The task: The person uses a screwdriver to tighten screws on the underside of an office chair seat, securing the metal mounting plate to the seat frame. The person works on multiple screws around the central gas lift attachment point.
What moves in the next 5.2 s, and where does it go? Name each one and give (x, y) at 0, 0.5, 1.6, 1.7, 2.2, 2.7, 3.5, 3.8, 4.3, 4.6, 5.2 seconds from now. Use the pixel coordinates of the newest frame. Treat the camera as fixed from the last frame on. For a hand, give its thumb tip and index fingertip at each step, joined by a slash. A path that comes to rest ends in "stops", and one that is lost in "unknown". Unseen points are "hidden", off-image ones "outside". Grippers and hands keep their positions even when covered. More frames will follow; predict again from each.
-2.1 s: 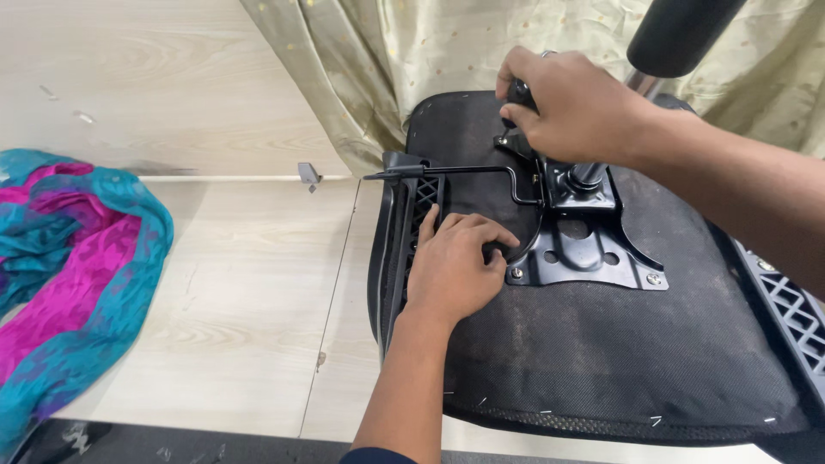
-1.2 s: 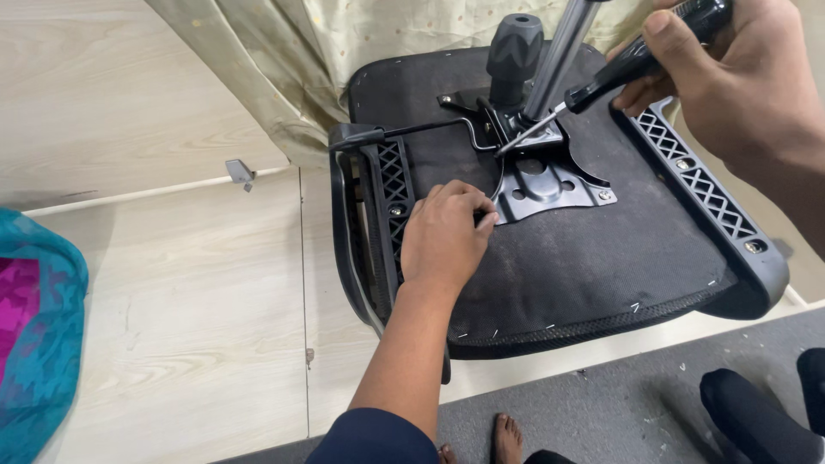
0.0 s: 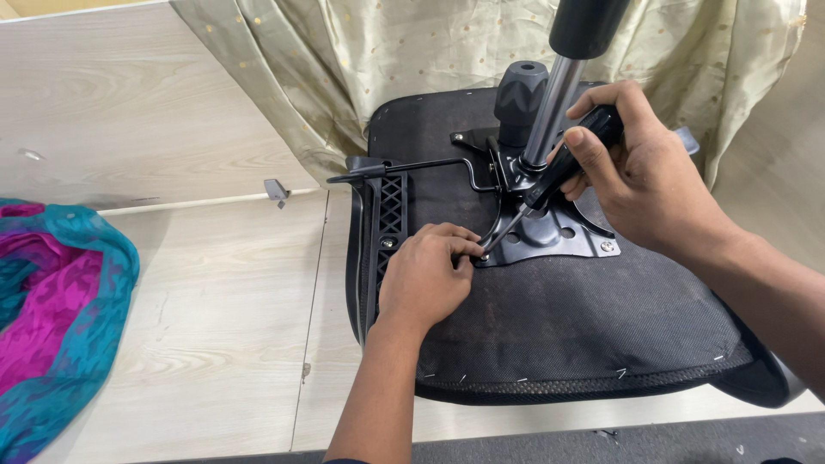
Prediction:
black-handled screwdriver: (549, 182) (515, 171) (512, 175) (513, 178) (502, 184) (513, 178) (516, 177) (513, 182) (508, 181) stops
left hand: (461, 260)/(479, 256) (481, 256)/(476, 255) (483, 258)/(476, 254) (482, 259)/(477, 255) (482, 259)/(478, 249) (488, 259)/(478, 251) (485, 260)/(474, 241) (484, 258)/(476, 244) (483, 258)/(471, 240) (481, 258)/(473, 243) (469, 257)/(458, 236)
right hand: (572, 135)/(578, 118) (523, 157)/(502, 112) (515, 127)/(489, 83) (516, 135)/(496, 98) (500, 141)/(478, 101) (524, 128)/(490, 83) (537, 140)/(509, 67) (524, 143)/(508, 67) (517, 137)/(496, 52) (521, 138)/(503, 68) (476, 147)/(485, 126)

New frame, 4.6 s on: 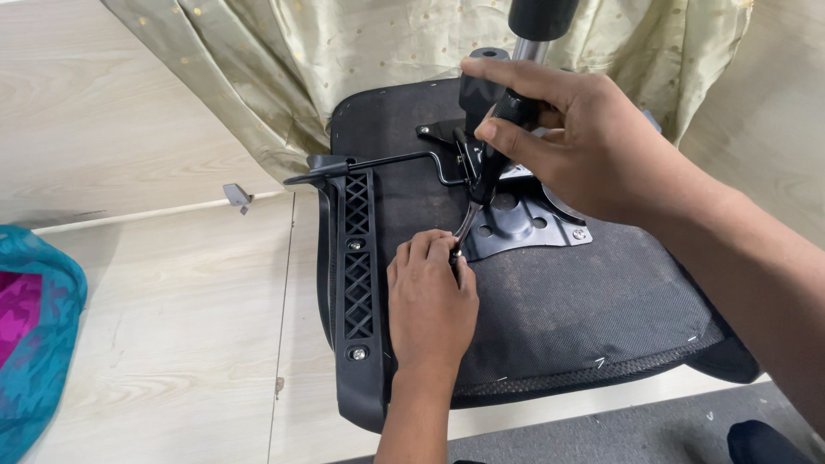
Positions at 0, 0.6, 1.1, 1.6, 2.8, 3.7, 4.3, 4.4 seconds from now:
black-handled screwdriver: (487, 175) (484, 173) (493, 185) (463, 187) (478, 191) (475, 214) (487, 217) (490, 217)
left hand: (459, 258)/(450, 243) (446, 258)/(433, 236) (457, 263)/(440, 241) (458, 255)/(442, 243) (463, 257)/(452, 254) stops
right hand: (495, 131)/(472, 56) (448, 143)/(457, 120) (513, 198)/(481, 189) (481, 196)/(463, 185) (503, 201)/(491, 171) (524, 185)/(522, 181) (515, 215)/(507, 207) (510, 226)/(504, 212)

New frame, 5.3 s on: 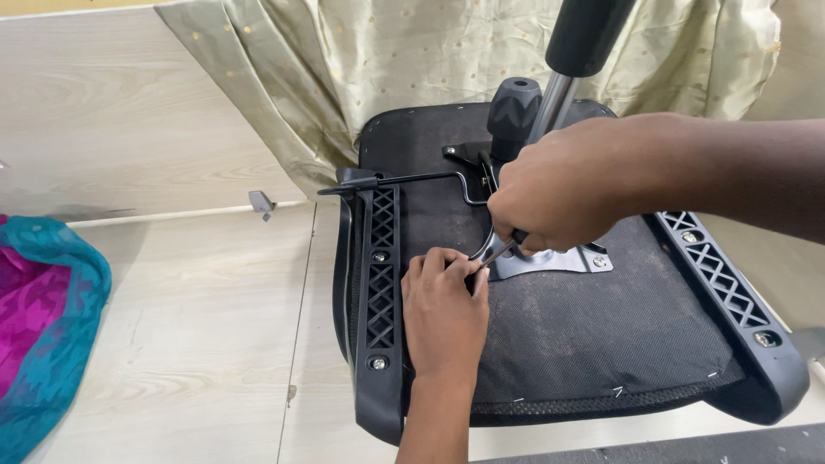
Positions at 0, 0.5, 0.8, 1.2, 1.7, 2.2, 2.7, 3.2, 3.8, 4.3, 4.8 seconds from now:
black-handled screwdriver: (518, 237) (526, 221) (514, 215) (501, 206) (498, 211) (501, 212) (502, 203) (499, 205) (506, 216) (564, 219) (607, 200)
left hand: (484, 272)/(473, 268) (483, 273)/(472, 270) (481, 272)/(472, 266) (480, 270)/(469, 269) (481, 273)/(470, 269) (480, 276)/(471, 269) (462, 280)/(458, 252) (467, 281)/(463, 251) (466, 280)/(459, 248) (491, 278)/(462, 248) (498, 281)/(466, 254)
right hand: (538, 246)/(522, 239) (568, 219)/(536, 185) (542, 225)/(514, 199) (518, 216)/(507, 194) (508, 220)/(512, 203) (506, 222)/(520, 205) (501, 217)/(482, 191) (508, 216)/(498, 201) (509, 208)/(517, 209) (570, 221)/(580, 208) (629, 197)/(638, 188)

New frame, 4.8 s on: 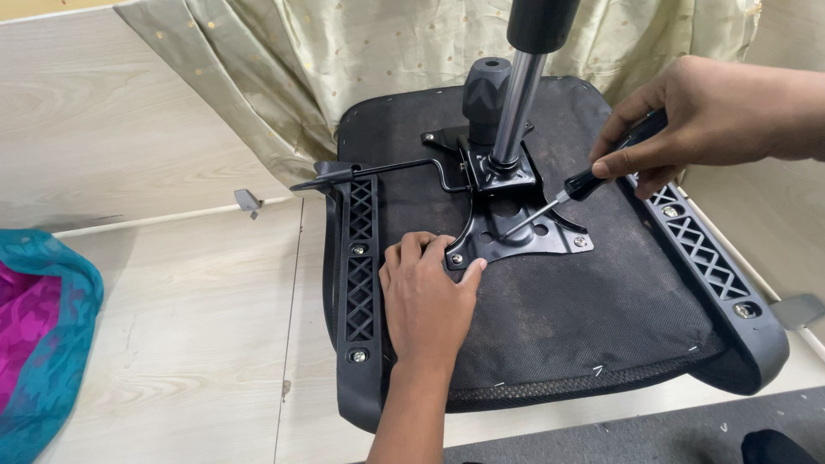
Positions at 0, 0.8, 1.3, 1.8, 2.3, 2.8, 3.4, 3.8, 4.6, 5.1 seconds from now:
black-handled screwdriver: (586, 180) (647, 174) (645, 171) (640, 173) (643, 181) (644, 176) (637, 177) (632, 179) (625, 202) (637, 193)
left hand: (482, 268)/(449, 244) (589, 254)/(575, 238) (585, 244)/(578, 233) (588, 245)/(578, 236) (585, 244)/(577, 237) (584, 245)/(579, 233) (582, 244)/(575, 235) (575, 247)/(574, 237) stops
right hand: (607, 176)/(617, 167) (661, 172)/(671, 168) (650, 166)/(667, 155) (655, 174)/(661, 158) (672, 201)/(656, 180) (664, 176)/(653, 158) (652, 183)/(642, 164) (634, 169)/(643, 160) (668, 188)/(643, 178) (658, 213)/(637, 193)

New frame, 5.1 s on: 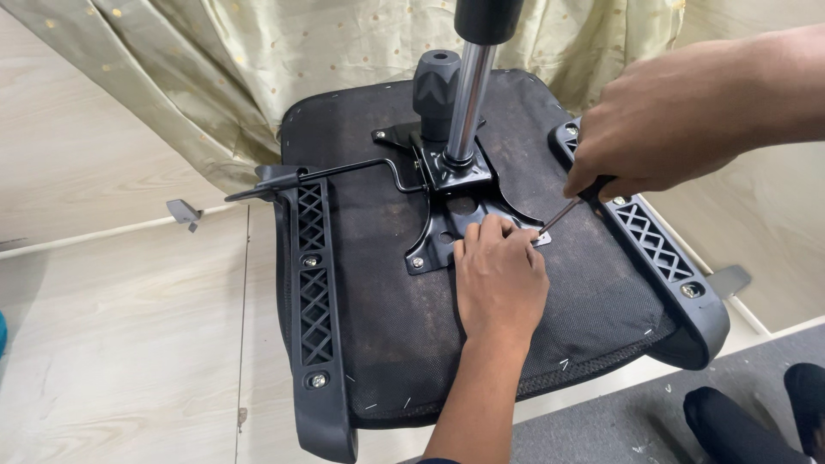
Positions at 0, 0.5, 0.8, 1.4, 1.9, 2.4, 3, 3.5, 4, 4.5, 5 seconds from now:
black-handled screwdriver: (590, 191) (587, 194) (591, 197) (580, 184) (589, 185) (595, 188) (594, 189) (595, 189) (598, 190) (596, 190) (615, 203)
left hand: (530, 246)/(532, 236) (529, 246)/(532, 233) (529, 246)/(532, 235) (531, 244)/(534, 234) (528, 245)/(535, 232) (531, 247)/(535, 231) (530, 246)/(535, 230) (529, 251)/(536, 230) (528, 250)/(537, 230) (532, 252)/(538, 231) (539, 275)/(533, 243)
right hand: (611, 210)/(590, 191) (606, 214)/(589, 194) (616, 212)/(609, 190) (598, 200)/(598, 192) (599, 200)/(591, 190) (609, 197)/(604, 186) (602, 199)/(603, 190) (600, 200)/(603, 187) (604, 198)/(612, 184) (602, 201)/(597, 190) (622, 204)/(618, 195)

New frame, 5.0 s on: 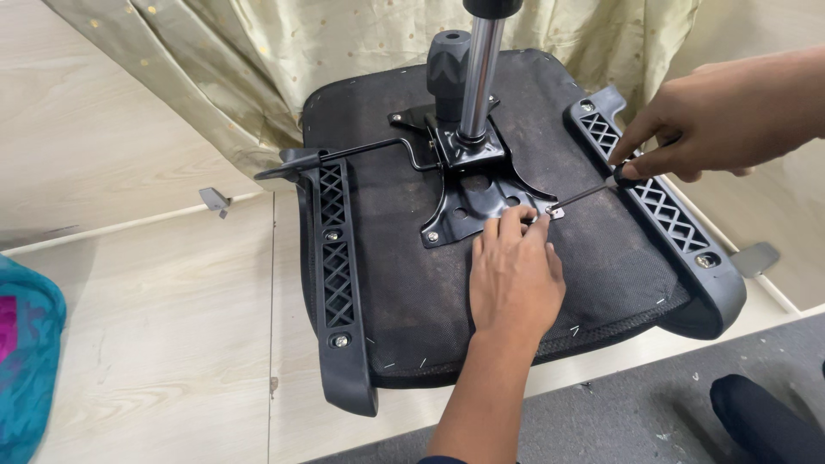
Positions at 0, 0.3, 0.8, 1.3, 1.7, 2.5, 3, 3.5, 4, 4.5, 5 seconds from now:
black-handled screwdriver: (625, 175) (622, 169) (600, 163) (597, 170) (598, 121) (563, 88) (551, 21) (524, 38) (525, 37) (528, 35) (524, 40)
left hand: (549, 248)/(543, 217) (474, 215)/(425, 179) (463, 194)/(431, 192) (449, 185)/(434, 200) (450, 187)/(438, 198) (451, 182)/(426, 191) (453, 183)/(425, 165) (453, 181)/(429, 175) stops
right hand: (631, 175)/(628, 168) (629, 164)/(629, 162) (608, 161)/(613, 148) (607, 165)/(622, 162) (614, 121)/(639, 117) (551, 55)/(563, 2) outside outside outside outside outside

